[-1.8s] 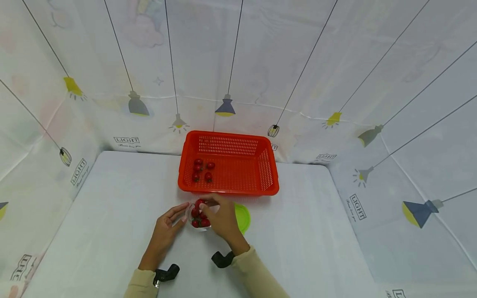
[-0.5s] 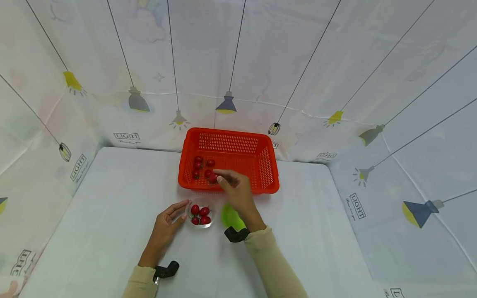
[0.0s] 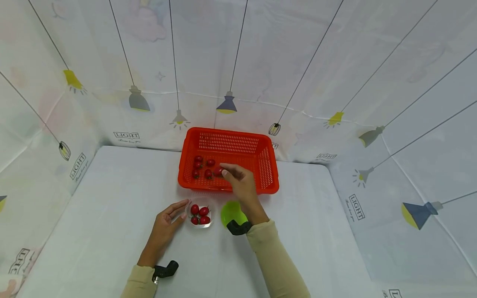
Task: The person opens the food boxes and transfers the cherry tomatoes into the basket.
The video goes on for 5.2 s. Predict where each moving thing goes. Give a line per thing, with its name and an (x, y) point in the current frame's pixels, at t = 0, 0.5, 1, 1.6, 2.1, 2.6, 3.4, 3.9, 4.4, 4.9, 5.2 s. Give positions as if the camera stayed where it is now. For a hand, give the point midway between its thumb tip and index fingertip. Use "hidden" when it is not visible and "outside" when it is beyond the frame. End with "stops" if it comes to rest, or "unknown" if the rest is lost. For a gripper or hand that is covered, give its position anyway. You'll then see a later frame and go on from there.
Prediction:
red cherry tomato: (218, 172) (220, 166) (220, 158) (215, 155) (215, 155) (214, 162) stops
right hand: (228, 168) (230, 162) (230, 155) (224, 150) (224, 151) (223, 158) (220, 162) (221, 163) (223, 154) (221, 154) (222, 158)

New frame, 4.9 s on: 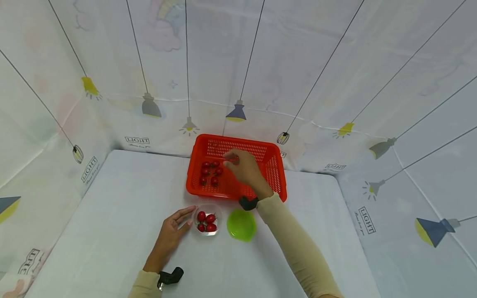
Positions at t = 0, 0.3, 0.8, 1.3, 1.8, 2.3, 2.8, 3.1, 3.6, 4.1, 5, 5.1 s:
right hand: (230, 161) (231, 164) (229, 177) (224, 193) (221, 204) (215, 208) (210, 212) (206, 213) (205, 215) stops

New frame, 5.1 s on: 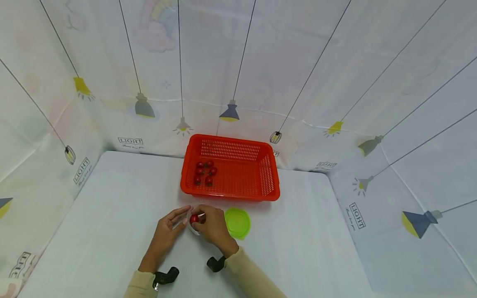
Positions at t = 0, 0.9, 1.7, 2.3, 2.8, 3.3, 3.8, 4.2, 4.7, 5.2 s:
red cherry tomato: (194, 219) (194, 218) (198, 211) (201, 203) (204, 196) (211, 185) (216, 177) (219, 173) (225, 167) (226, 159)
right hand: (199, 217) (198, 216) (204, 210) (206, 201) (210, 194) (217, 185) (222, 177) (225, 172) (231, 165) (232, 158)

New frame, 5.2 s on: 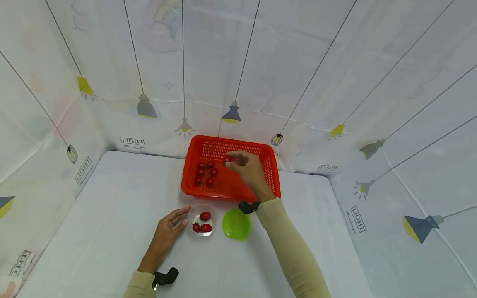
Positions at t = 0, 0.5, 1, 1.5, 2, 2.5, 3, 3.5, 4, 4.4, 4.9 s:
red cherry tomato: (227, 161) (223, 160) (217, 164) (218, 167) (220, 172) (217, 172) stops
right hand: (233, 159) (227, 159) (225, 163) (227, 167) (227, 170) (222, 170) (221, 170) (225, 162) (224, 154) (221, 167) (218, 190)

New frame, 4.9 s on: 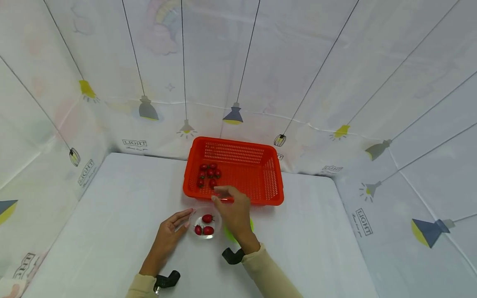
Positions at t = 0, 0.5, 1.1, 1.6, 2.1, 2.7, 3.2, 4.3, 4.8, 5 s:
red cherry tomato: (207, 219) (207, 219) (205, 218) (199, 217) (196, 217) (195, 218) (202, 214) (214, 190) (226, 176) (228, 173)
right hand: (219, 192) (216, 207) (207, 217) (203, 217) (202, 215) (202, 216) (208, 213) (219, 190) (231, 175) (234, 171)

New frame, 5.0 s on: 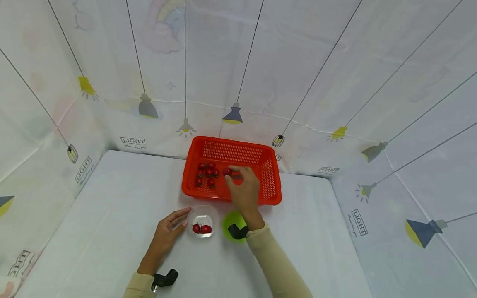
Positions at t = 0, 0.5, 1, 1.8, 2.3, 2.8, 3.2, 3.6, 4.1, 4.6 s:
red cherry tomato: (227, 172) (228, 168) (231, 163) (230, 162) (229, 162) (227, 163) (227, 164) (227, 165) (229, 166) (231, 168)
right hand: (233, 171) (234, 166) (237, 162) (235, 161) (235, 161) (233, 162) (233, 162) (233, 162) (234, 164) (235, 166)

